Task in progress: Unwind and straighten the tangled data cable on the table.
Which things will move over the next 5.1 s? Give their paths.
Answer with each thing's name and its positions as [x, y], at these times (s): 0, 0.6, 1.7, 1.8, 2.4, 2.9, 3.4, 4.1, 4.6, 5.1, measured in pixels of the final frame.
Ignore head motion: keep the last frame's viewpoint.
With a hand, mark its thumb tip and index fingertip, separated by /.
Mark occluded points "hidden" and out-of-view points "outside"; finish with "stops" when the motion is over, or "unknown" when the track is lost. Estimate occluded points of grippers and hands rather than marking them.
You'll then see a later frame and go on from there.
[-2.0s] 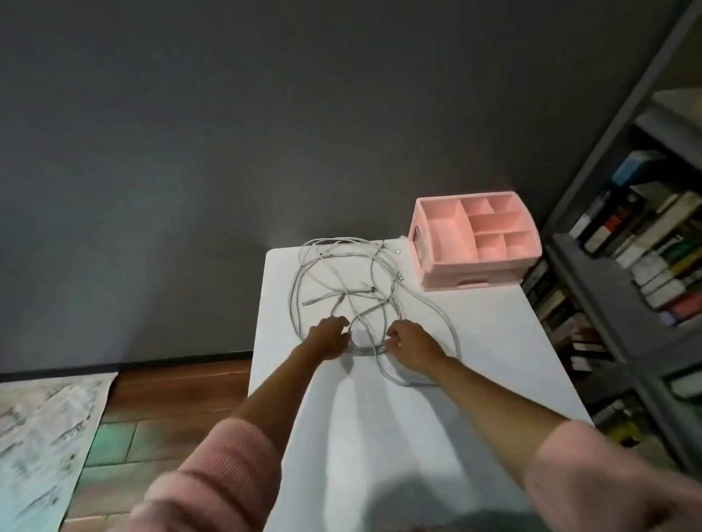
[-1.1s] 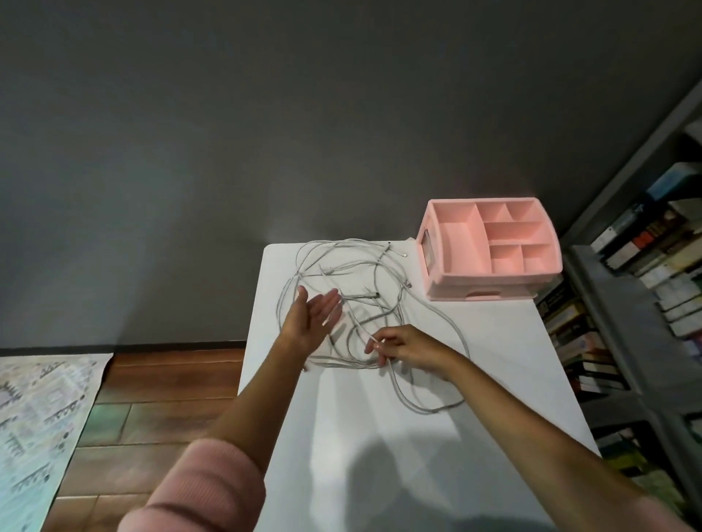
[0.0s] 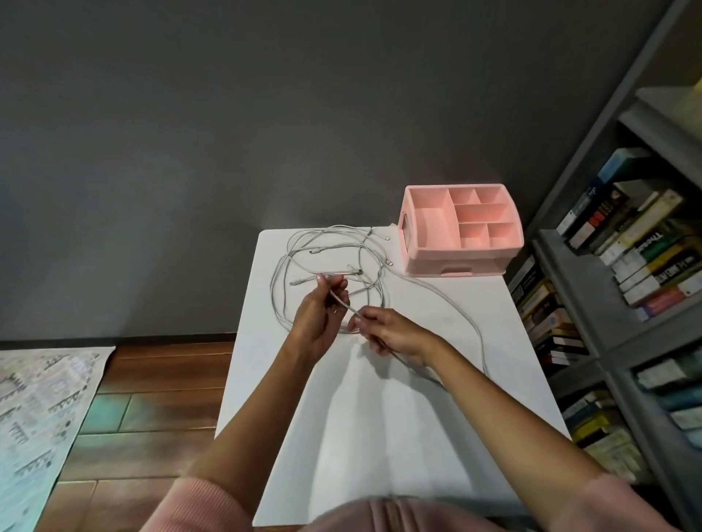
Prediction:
grey data cable: [428, 376] [424, 377] [361, 360] [356, 354] [367, 340] [345, 300] [370, 339] [377, 359] [366, 369] [377, 375]
left hand: [321, 276]/[341, 282] [275, 309]/[288, 319] [302, 321]/[311, 342] [329, 330]/[337, 345] [330, 336]/[324, 354] [313, 347]/[305, 367] [307, 343]/[299, 362] [337, 345]/[328, 364] [316, 357]/[305, 374] [311, 366]/[300, 382]
right hand: [355, 319]/[351, 330] [380, 358]/[389, 377] [376, 357]/[387, 376] [364, 351]/[375, 371] [402, 313]/[412, 324] [382, 183]/[364, 189] [428, 253]/[424, 265] [381, 345]/[381, 347] [384, 365]/[386, 384] [420, 372]/[421, 394]

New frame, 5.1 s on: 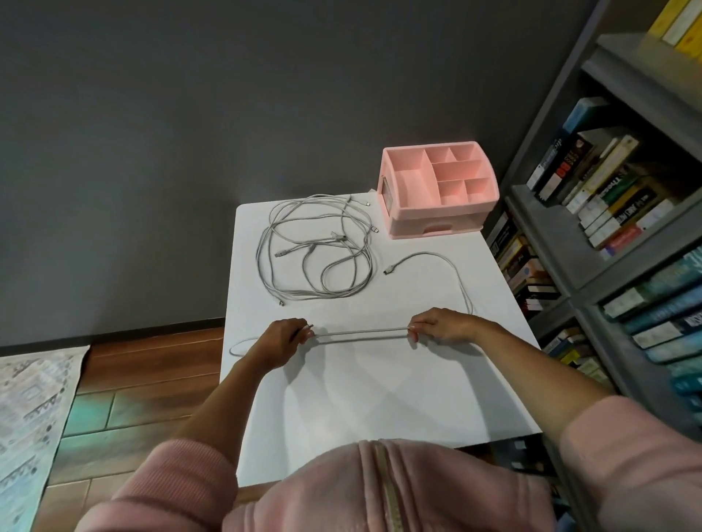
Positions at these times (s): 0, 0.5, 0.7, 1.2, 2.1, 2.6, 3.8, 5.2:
grey data cable: [373, 330] [372, 336] [377, 338] [383, 319] [398, 308] [440, 314] [378, 339] [361, 354]
left hand: [308, 328]/[298, 345] [297, 328]/[290, 341] [342, 318]/[339, 321] [340, 319]/[341, 328] [330, 308]/[331, 323] [390, 297]/[392, 310] [253, 295]/[243, 308] [217, 289]/[236, 306]
right hand: [412, 324]/[415, 344] [412, 329]/[418, 342] [392, 331]/[398, 345] [417, 316]/[423, 331] [517, 282]/[531, 295] [500, 280]/[495, 281] [449, 326]/[428, 322] [360, 299]/[366, 305]

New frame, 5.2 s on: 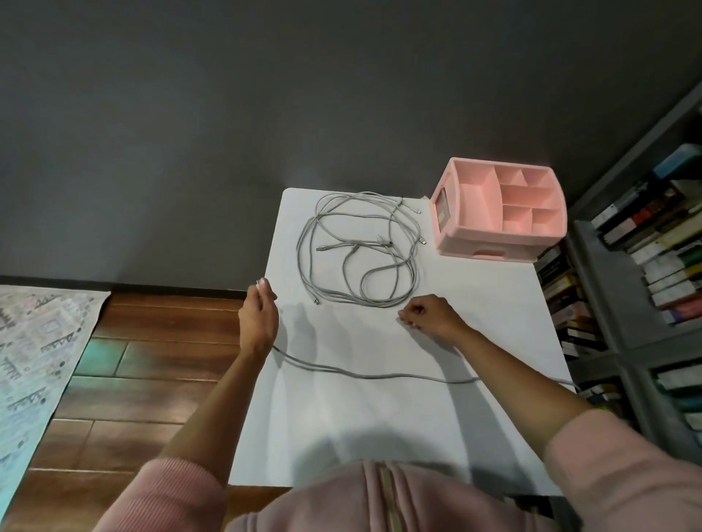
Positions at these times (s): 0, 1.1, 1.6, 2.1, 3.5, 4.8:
grey data cable: [395, 375] [404, 374] [428, 379] [432, 382] [428, 372] [435, 375]
grey data cable: [356, 299] [362, 294] [388, 294] [382, 300] [372, 288] [401, 276]
left hand: [260, 279]/[275, 299] [297, 272]/[310, 284] [325, 264]/[339, 274] [341, 270]/[358, 274] [284, 254]/[296, 269] [323, 259]/[329, 279]
right hand: [399, 314]/[404, 322] [393, 186]/[392, 189] [412, 184]/[404, 195] [367, 266]/[363, 268] [395, 262]/[391, 251] [389, 219]/[414, 230]

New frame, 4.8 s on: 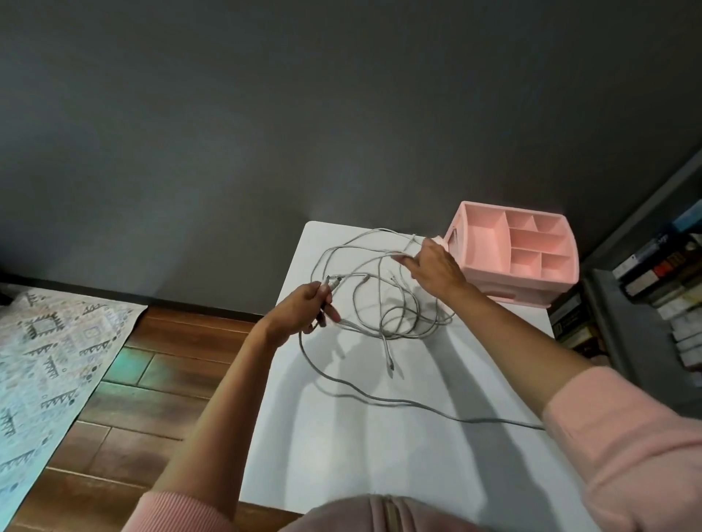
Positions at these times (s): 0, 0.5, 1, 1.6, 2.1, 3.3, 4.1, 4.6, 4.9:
grey data cable: [422, 407] [439, 409] [442, 348] [439, 372] [430, 379] [435, 382] [443, 387] [451, 390] [449, 390]
grey data cable: [400, 307] [393, 309] [398, 288] [391, 290] [397, 274] [414, 240] [409, 293] [397, 236] [422, 194]
left hand: [325, 284]/[329, 302] [350, 249]/[366, 263] [299, 217]/[315, 230] [350, 223]/[365, 239] [320, 237]/[332, 253] [316, 246]/[329, 262] [369, 254]/[378, 269] [354, 266]/[361, 282] [336, 251]/[345, 262]
right hand: [393, 253]/[419, 265] [363, 290]/[386, 282] [444, 312]/[444, 312] [397, 298]/[402, 276] [426, 266]/[423, 269] [427, 240]/[420, 238] [394, 282]/[398, 289] [400, 218]/[404, 215] [439, 167]/[440, 173]

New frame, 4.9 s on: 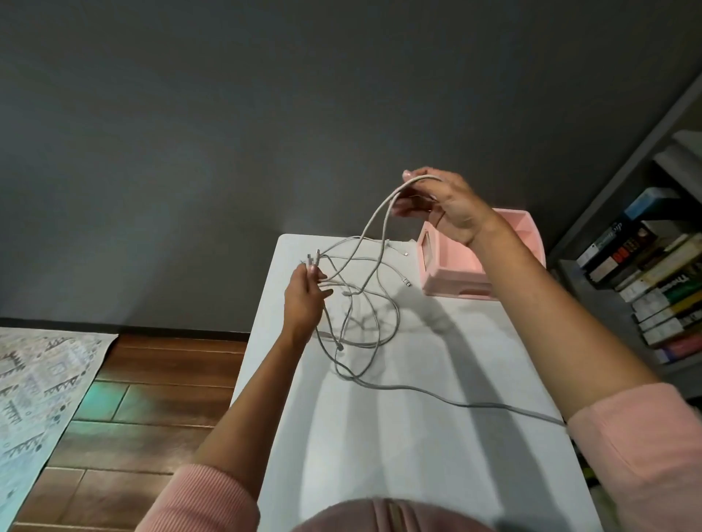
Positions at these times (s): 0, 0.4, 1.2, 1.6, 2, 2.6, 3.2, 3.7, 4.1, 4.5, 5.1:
grey data cable: [433, 395] [430, 395] [425, 401] [408, 385] [410, 384] [409, 393] [383, 399] [370, 418] [392, 431] [410, 434] [405, 429]
grey data cable: [389, 203] [424, 249] [413, 318] [399, 310] [391, 310] [390, 341] [398, 368] [408, 388] [397, 377] [400, 352] [400, 358]
left hand: [310, 265]/[320, 275] [297, 269]/[311, 282] [319, 261]/[326, 282] [291, 251]/[307, 264] [273, 254]/[287, 268] [229, 289]/[244, 299] [198, 311]/[214, 321] [236, 287]/[254, 296] [339, 317]/[345, 336] [356, 337]/[353, 355] [317, 348]/[311, 361]
right hand: [404, 176]/[405, 182] [432, 249]/[432, 243] [334, 324]/[330, 282] [319, 316]/[324, 337] [325, 320]/[336, 341] [373, 368]/[382, 384] [393, 385]/[397, 404] [380, 405]/[390, 425] [370, 365]/[371, 384] [400, 347]/[412, 367] [453, 358]/[462, 377]

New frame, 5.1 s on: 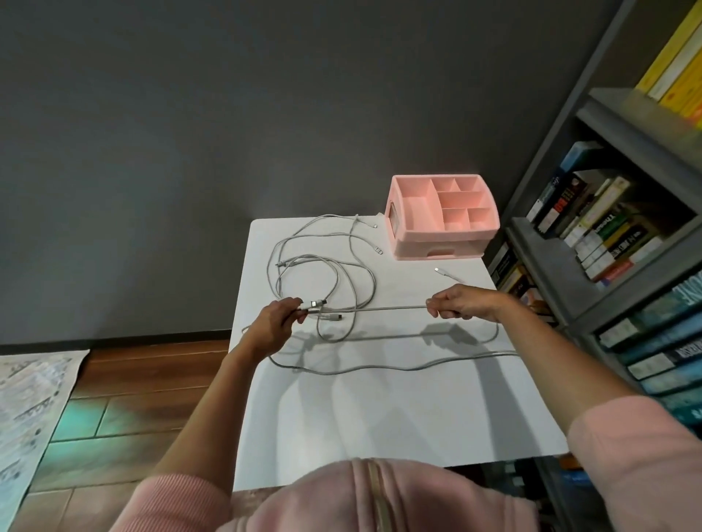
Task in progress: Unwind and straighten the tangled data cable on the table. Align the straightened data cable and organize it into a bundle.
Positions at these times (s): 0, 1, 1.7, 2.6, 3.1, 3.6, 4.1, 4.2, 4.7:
grey data cable: [389, 369] [386, 358] [418, 361] [449, 355] [412, 359] [380, 364] [366, 373] [363, 372] [355, 368]
grey data cable: [378, 308] [386, 323] [419, 295] [455, 319] [412, 339] [380, 359] [366, 367] [363, 368] [354, 364]
left hand: [301, 309]/[298, 322] [322, 312]/[331, 315] [361, 294]/[357, 306] [415, 300]/[418, 314] [324, 267]/[328, 281] [257, 274]/[268, 291] [216, 274]/[221, 307] [218, 277]/[224, 307] [217, 288]/[231, 313]
right hand: [425, 302]/[435, 317] [421, 321]/[431, 332] [485, 288]/[500, 304] [472, 296]/[466, 301] [475, 341]/[469, 342] [391, 338]/[378, 339] [305, 346]/[323, 373] [314, 356]/[329, 379] [323, 333]/[314, 329]

